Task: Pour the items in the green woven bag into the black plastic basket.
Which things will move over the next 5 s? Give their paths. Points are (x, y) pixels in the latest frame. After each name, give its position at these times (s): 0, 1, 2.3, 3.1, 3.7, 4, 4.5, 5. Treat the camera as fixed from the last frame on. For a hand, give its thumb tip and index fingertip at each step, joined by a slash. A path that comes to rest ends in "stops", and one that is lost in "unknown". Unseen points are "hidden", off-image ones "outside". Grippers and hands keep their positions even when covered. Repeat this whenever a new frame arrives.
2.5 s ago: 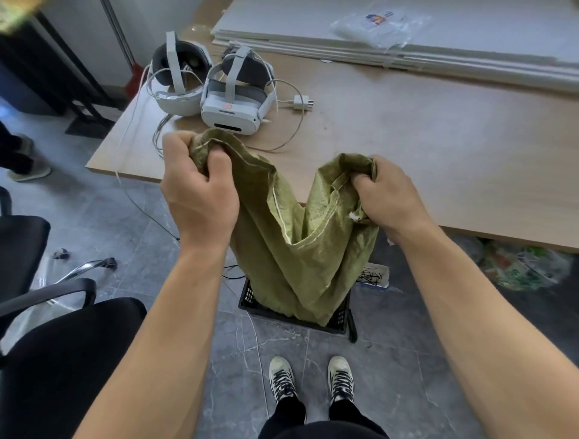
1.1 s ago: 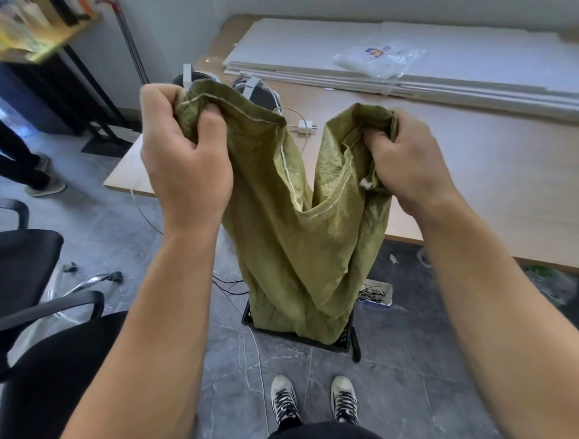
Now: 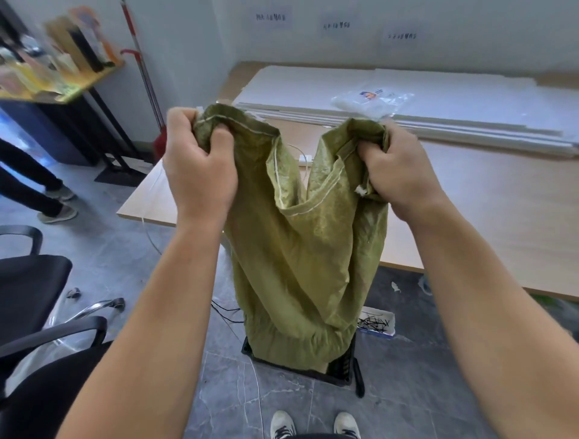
green woven bag: (299, 249) (342, 277) (388, 215) (390, 235) (395, 237) (385, 242) (401, 233) (368, 247)
left hand: (214, 125)/(209, 128) (213, 136)/(222, 111) (337, 1)/(343, 24) (303, 90)/(303, 90) (338, 162)/(338, 147) (322, 146)/(303, 120) (347, 153)/(370, 163) (326, 156)/(296, 143)
right hand: (361, 140)/(353, 141) (442, 130)/(438, 117) (482, 177)/(387, 185) (439, 150)/(401, 148) (424, 126)/(415, 128) (423, 144)/(410, 140) (448, 147)/(426, 141) (439, 149)/(462, 90)

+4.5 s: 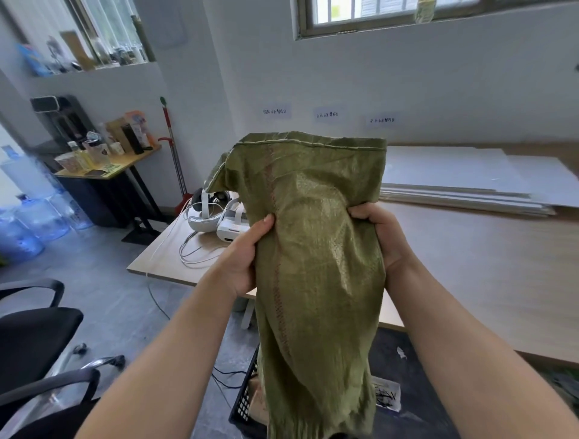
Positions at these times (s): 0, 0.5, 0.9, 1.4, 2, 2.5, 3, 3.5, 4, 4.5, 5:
green woven bag: (317, 281) (299, 294) (292, 309) (302, 306) (316, 303) (301, 316) (329, 307) (312, 297) (306, 308) (324, 310) (314, 316)
left hand: (274, 219)/(291, 226) (265, 221)/(248, 211) (257, 217)/(219, 196) (277, 247)/(278, 230) (260, 217)/(263, 211) (262, 223)/(279, 232) (295, 263)/(286, 201) (254, 232)/(261, 224) (254, 221)/(256, 213) (270, 255)/(265, 210) (259, 218)/(254, 222)
right hand: (346, 214)/(328, 210) (338, 216)/(361, 173) (327, 247)/(324, 247) (341, 212)/(342, 223) (334, 218)/(353, 164) (335, 248)/(326, 231) (350, 219)/(343, 213) (339, 225)/(352, 171) (347, 230)/(346, 207) (350, 218)/(365, 203) (332, 261)/(336, 192)

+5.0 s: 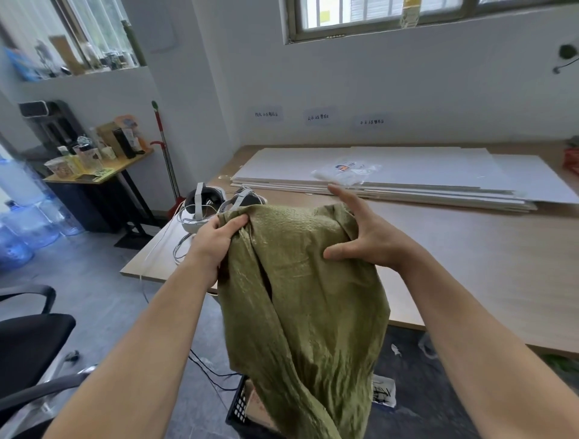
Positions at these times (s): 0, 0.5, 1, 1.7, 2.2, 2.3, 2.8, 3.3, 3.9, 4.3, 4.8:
green woven bag: (306, 308) (308, 304) (314, 297) (295, 303) (307, 293) (309, 293) (296, 287) (298, 288) (299, 283) (295, 292) (306, 273)
left hand: (251, 215)/(247, 219) (261, 256)/(242, 198) (257, 239)/(251, 200) (241, 226)/(259, 236) (260, 251)/(246, 201) (259, 247)/(251, 211) (243, 223)/(244, 224) (228, 214)/(252, 208) (238, 225)/(245, 217) (230, 209)/(258, 224) (255, 244)/(246, 208)
right hand: (322, 254)/(325, 189) (334, 231)/(333, 206) (333, 217)/(353, 175) (326, 238)/(339, 187) (334, 214)/(342, 197) (336, 207)/(340, 195) (324, 242)/(341, 165) (327, 223)/(337, 191) (330, 225)/(348, 160) (327, 227)/(341, 172) (338, 207)/(351, 176)

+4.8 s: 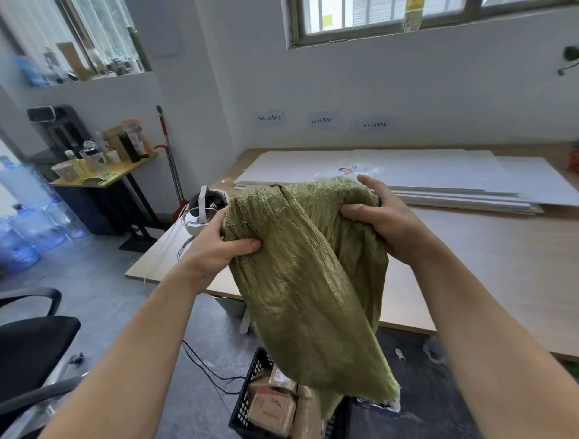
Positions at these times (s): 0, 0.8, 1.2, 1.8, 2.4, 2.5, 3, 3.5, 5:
green woven bag: (309, 276) (303, 271) (312, 272) (306, 253) (304, 243) (302, 241) (302, 228) (312, 224) (285, 222)
left hand: (258, 247)/(250, 212) (257, 225)/(224, 193) (260, 238)/(246, 193) (260, 218)/(254, 200) (258, 225)/(243, 196) (255, 221)/(245, 203) (246, 217)/(255, 219) (261, 203)/(251, 197) (256, 249)/(217, 194)
right hand: (341, 211)/(353, 179) (335, 217)/(351, 180) (344, 197)/(348, 193) (323, 226)/(374, 146) (331, 207)/(395, 145) (324, 220)/(381, 145) (326, 221)/(377, 149) (336, 211)/(354, 188) (332, 228)/(338, 209)

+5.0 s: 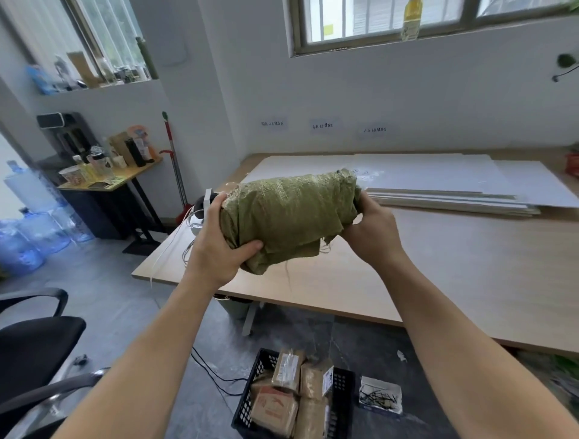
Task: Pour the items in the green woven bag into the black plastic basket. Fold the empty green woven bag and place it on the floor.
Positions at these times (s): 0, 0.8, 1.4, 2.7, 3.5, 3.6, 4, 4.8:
green woven bag: (289, 217) (239, 280) (290, 363) outside outside outside outside outside
left hand: (262, 243)/(226, 191) (166, 290)/(174, 279) (242, 355)/(237, 330) outside outside outside outside outside
right hand: (334, 223)/(339, 205) (293, 256)/(282, 254) (350, 348)/(334, 340) outside outside outside outside outside

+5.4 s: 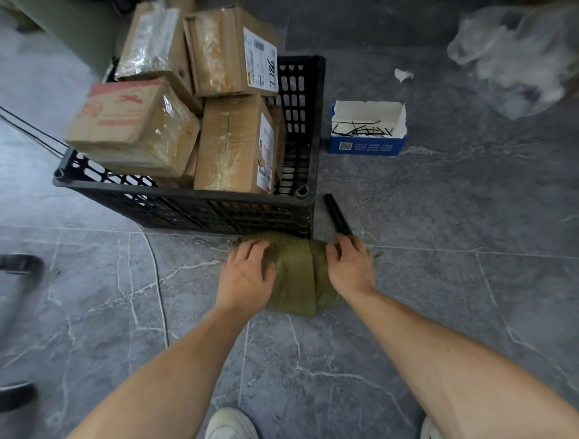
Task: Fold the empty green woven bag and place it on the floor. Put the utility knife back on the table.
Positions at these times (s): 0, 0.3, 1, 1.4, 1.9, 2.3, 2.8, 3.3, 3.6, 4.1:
black utility knife: (338, 217) (338, 217) (350, 217) (362, 208) (445, 79) hidden hidden hidden hidden hidden
left hand: (271, 263)/(265, 243) (316, 242)/(318, 230) (327, 241)/(326, 224) (359, 210)/(348, 208) outside/(467, 74) unknown
right hand: (331, 243)/(336, 235) (346, 228)/(354, 225) (350, 236)/(361, 230) (358, 235)/(367, 225) (454, 156)/(413, 128) unknown

